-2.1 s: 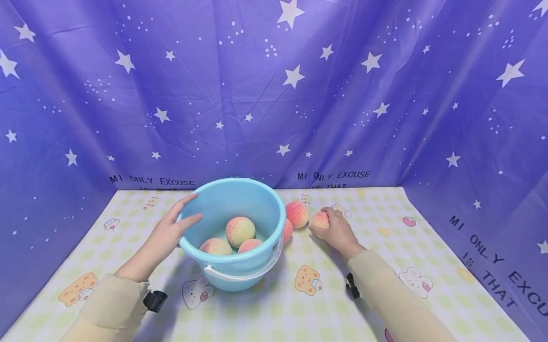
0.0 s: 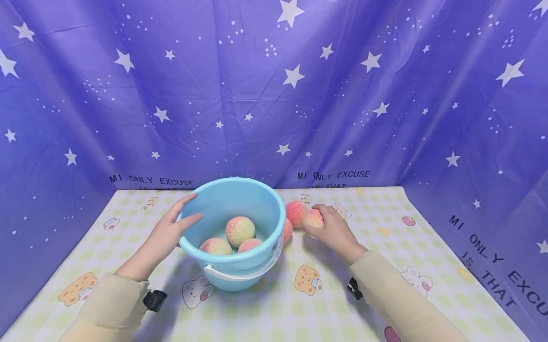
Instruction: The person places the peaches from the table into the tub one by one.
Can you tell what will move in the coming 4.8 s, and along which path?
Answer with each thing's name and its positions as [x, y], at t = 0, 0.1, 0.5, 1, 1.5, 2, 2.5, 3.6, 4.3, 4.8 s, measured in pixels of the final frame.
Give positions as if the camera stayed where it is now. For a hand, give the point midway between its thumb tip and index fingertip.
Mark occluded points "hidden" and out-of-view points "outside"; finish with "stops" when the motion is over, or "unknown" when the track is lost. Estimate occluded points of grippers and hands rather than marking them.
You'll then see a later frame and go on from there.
pink and yellow speckled peach: [313, 219] [313, 220] [312, 219] [309, 217] [307, 214] [306, 209] [306, 204] [299, 194] [292, 193] [288, 192]
right hand: [314, 217] [313, 218] [312, 217] [309, 215] [307, 211] [306, 205] [305, 200] [297, 191] [290, 188] [285, 188]

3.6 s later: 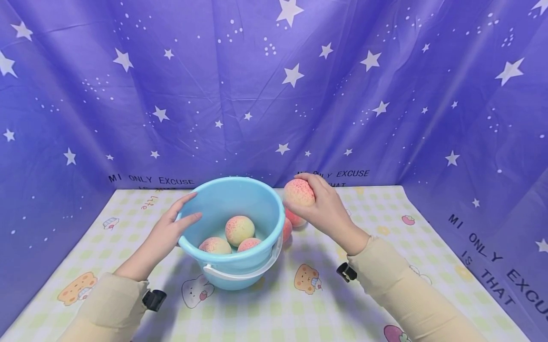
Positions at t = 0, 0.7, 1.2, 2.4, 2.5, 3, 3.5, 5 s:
pink and yellow speckled peach: [299, 194] [291, 192] [287, 192] [264, 190] [263, 190] [258, 192] [251, 193] [254, 223]
right hand: [297, 190] [289, 188] [284, 187] [261, 187] [260, 186] [255, 189] [247, 191] [262, 189]

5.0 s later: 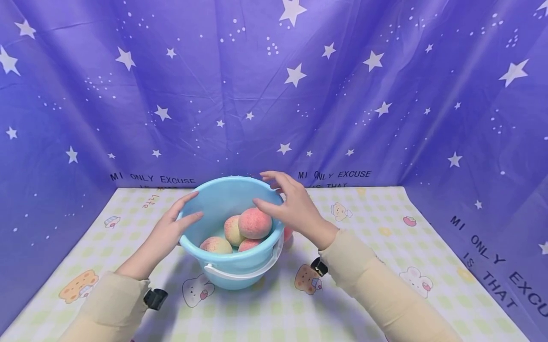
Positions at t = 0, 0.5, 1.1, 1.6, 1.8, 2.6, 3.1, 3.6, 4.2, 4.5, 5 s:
right hand: [264, 189] [281, 185] [291, 185] [293, 188] [293, 189] [293, 192] [293, 195] [295, 197] [297, 202] stops

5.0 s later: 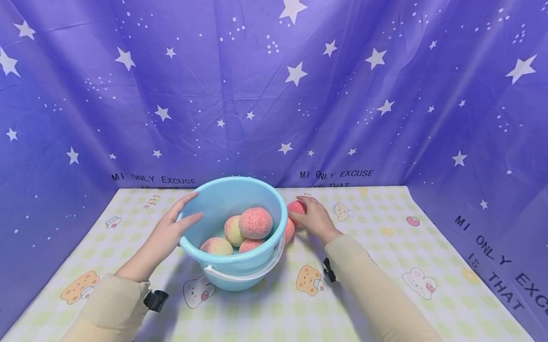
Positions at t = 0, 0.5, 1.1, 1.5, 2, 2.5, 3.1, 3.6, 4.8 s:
pink and pale yellow peach: [296, 212] [296, 211] [296, 211] [297, 211] [297, 211] [301, 211] [309, 209] [310, 207] [313, 200]
right hand: [299, 204] [300, 205] [300, 205] [301, 206] [302, 207] [308, 203] [315, 201] [317, 199] [322, 191]

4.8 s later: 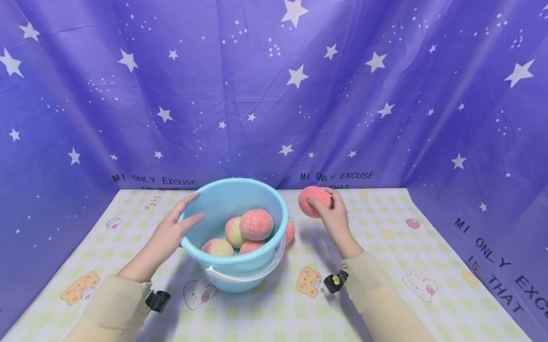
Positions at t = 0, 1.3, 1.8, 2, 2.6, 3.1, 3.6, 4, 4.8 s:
pink and pale yellow peach: [314, 201] [312, 191] [310, 187] [308, 185] [300, 183] [292, 182] [283, 181] [274, 183] [259, 193]
right hand: [323, 193] [321, 182] [319, 178] [318, 177] [309, 174] [300, 173] [287, 174] [276, 176] [256, 189]

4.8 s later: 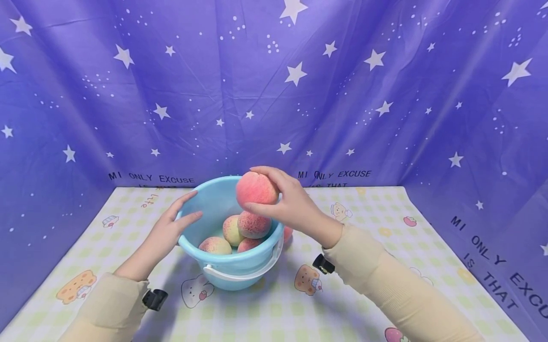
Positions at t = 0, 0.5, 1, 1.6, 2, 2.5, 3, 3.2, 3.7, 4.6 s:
pink and pale yellow peach: [257, 192] [244, 199] [234, 207] [226, 210] [213, 231] [231, 248] stops
right hand: [254, 188] [241, 198] [230, 208] [224, 212] [225, 208] [233, 204] [245, 197] [251, 193] [265, 185] [283, 184]

